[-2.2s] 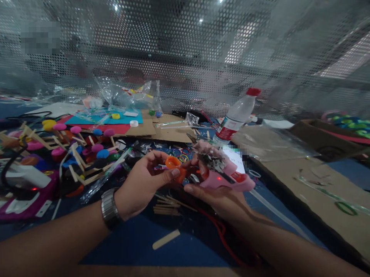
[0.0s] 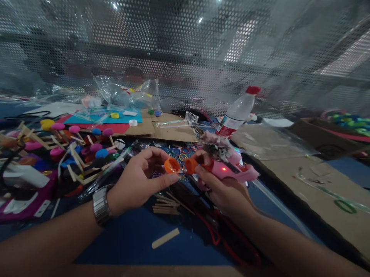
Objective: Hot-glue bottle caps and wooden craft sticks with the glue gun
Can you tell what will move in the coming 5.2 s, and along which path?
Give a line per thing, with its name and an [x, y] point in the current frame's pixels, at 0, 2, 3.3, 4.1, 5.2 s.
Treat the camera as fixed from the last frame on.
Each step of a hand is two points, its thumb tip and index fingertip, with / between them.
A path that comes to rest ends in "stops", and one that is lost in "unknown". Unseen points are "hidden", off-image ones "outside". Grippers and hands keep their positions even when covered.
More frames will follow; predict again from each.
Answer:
pink hot glue gun: [227, 164] [228, 177] [226, 174] hidden hidden
orange bottle cap: [172, 166] [181, 178] [181, 177] stops
orange bottle cap: [191, 165] [188, 179] [188, 177] [188, 177] [187, 173]
left hand: [181, 176]/[169, 162] [187, 187]/[182, 176] [185, 183]/[183, 172] [184, 185]/[182, 172] [186, 187]/[179, 171]
right hand: [193, 165]/[194, 168] [187, 183]/[201, 180] [185, 183]/[192, 168] unknown

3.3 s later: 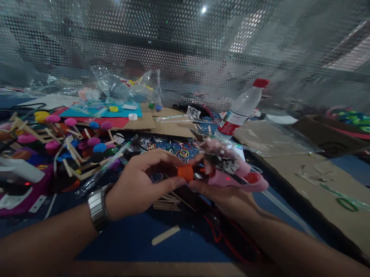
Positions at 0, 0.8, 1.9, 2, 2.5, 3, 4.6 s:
pink hot glue gun: [230, 170] hidden hidden [226, 170] [226, 172] [228, 174] [223, 170]
left hand: [187, 179]/[185, 168] [185, 182]/[184, 168] [188, 183]/[180, 166] [188, 189]/[183, 167] [180, 180]/[185, 171] [189, 189]/[188, 170] [189, 172]/[185, 173]

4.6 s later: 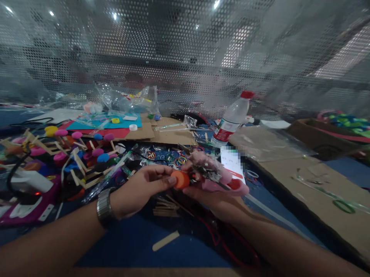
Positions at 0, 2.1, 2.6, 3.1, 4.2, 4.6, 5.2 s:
pink hot glue gun: [216, 176] [211, 159] [205, 164] [210, 159] [207, 165] [206, 167] [208, 169]
orange bottle cap: [177, 180] [181, 167] stops
orange bottle cap: [184, 180] [186, 166] stops
pink bottle cap: hidden hidden [176, 180] [186, 173] [181, 183] [169, 169] [164, 158]
left hand: [185, 179]/[183, 180] [163, 180]/[163, 184] [178, 187]/[174, 190] [169, 165]/[164, 167] [184, 191]/[188, 177] [175, 176]/[171, 164] [171, 164]/[165, 151]
right hand: [181, 186]/[180, 163] [187, 161]/[191, 160] [178, 176]/[181, 170] [187, 168]/[189, 167] unknown

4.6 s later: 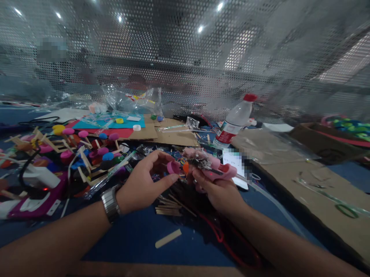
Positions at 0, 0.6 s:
pink bottle cap: [173, 168] [168, 157]
left hand: [179, 175]/[174, 163] [175, 163]/[169, 150]
right hand: [189, 169]/[189, 180] [189, 173]/[196, 192]

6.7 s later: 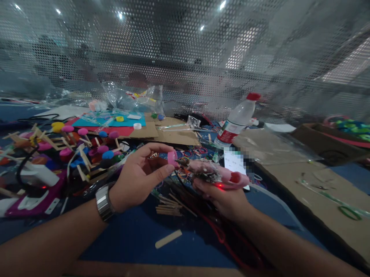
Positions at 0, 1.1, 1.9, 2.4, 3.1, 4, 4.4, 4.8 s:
left hand: [176, 166]/[172, 152] [175, 164]/[171, 150] [176, 163]/[170, 150] [175, 163]/[171, 149] [174, 160]/[169, 148] [170, 158]/[170, 146] stops

